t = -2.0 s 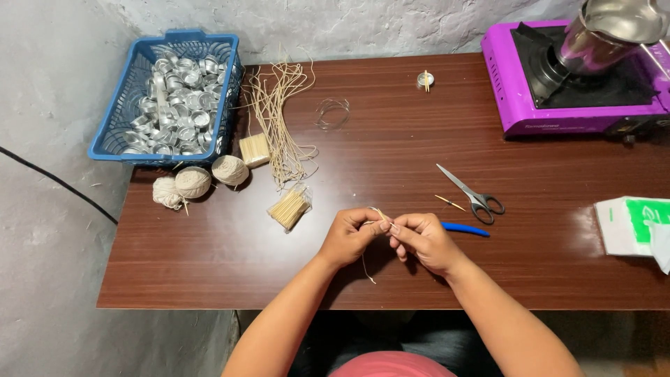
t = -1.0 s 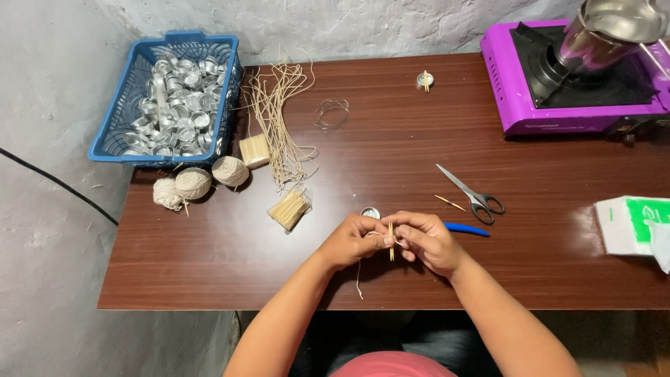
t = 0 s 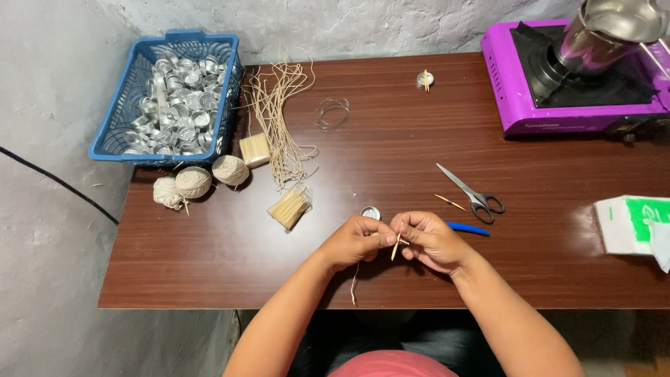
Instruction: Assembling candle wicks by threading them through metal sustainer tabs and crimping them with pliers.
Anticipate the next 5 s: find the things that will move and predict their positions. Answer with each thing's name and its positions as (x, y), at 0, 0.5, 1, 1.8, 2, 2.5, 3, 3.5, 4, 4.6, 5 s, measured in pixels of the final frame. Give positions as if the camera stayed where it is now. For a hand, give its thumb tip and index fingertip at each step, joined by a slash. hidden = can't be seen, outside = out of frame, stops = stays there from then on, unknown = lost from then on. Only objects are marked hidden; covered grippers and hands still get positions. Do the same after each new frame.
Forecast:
pair of wooden toothpicks: (397, 244) (395, 242) (395, 241) (396, 229) (395, 229) (392, 217) (389, 216) (384, 213) stops
left hand: (395, 240)/(397, 240) (399, 234)/(401, 233) (397, 237)/(399, 233) (397, 228)/(402, 228) (396, 226)/(401, 229) (389, 221)/(394, 222) (387, 220)/(391, 220) (383, 216)/(387, 215) stops
right hand: (396, 226)/(395, 233) (395, 223)/(397, 233) (393, 224)/(396, 236) (394, 215)/(393, 226) (395, 215)/(395, 225) (428, 196)/(421, 189) (430, 218)/(428, 207) (410, 191)/(404, 191) (397, 209)/(392, 205) (394, 212)/(388, 211) (393, 214)/(385, 212)

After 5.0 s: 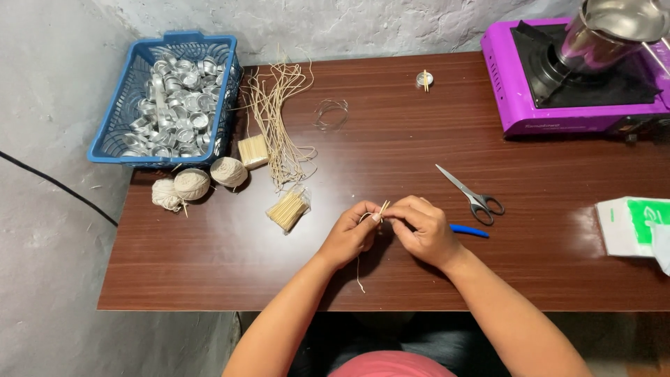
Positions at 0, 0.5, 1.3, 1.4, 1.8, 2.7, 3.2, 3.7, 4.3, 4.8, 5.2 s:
cream cotton wick string: (358, 259) (359, 259) (356, 261) (354, 261) (356, 262) (350, 264) (381, 218) (384, 221) (383, 222) hidden hidden
pair of wooden toothpicks: (382, 212) (383, 210) (381, 221) (383, 221) (390, 222) (392, 216) (393, 215) (392, 214) (389, 215) stops

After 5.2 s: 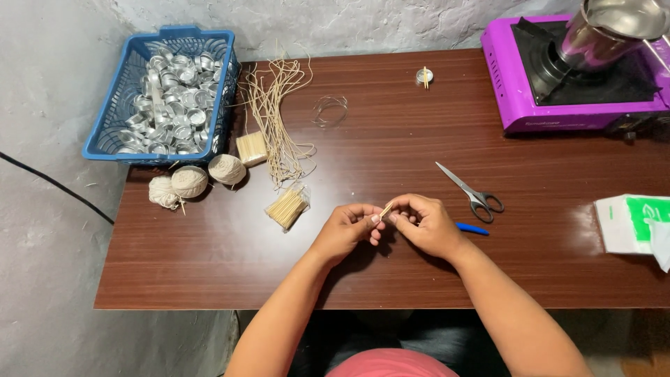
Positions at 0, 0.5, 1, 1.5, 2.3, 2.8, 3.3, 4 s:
pair of wooden toothpicks: (384, 212) (386, 214) (383, 221) (382, 224) (381, 227) (383, 232) (386, 216) (386, 217)
left hand: (381, 217)/(387, 213) (381, 219)/(387, 217) (380, 222)/(384, 220) (380, 224)/(383, 222) (380, 228)/(383, 226) (383, 232)/(386, 229) (378, 219)/(383, 216) (378, 220)/(382, 219)
right hand: (391, 217)/(389, 209) (389, 221)/(385, 210) (386, 221)/(381, 215) (384, 225)/(381, 222) (383, 229)/(380, 224) (387, 232)/(387, 229) (389, 221)/(385, 207) (388, 222)/(387, 221)

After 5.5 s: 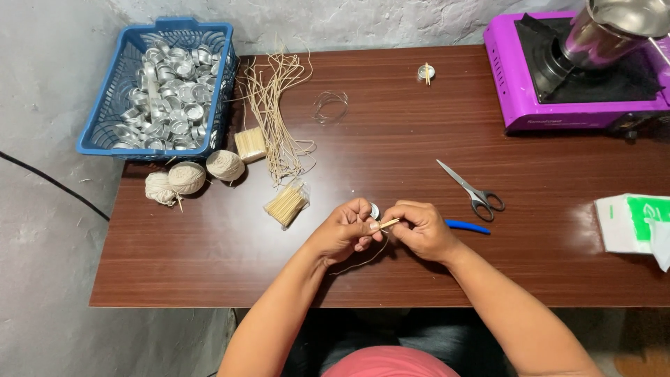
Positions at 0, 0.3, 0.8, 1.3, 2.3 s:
left hand: (380, 224)/(364, 216) (380, 223)/(370, 215) (385, 227)/(373, 220) (383, 227)/(371, 221) (382, 220)/(381, 214)

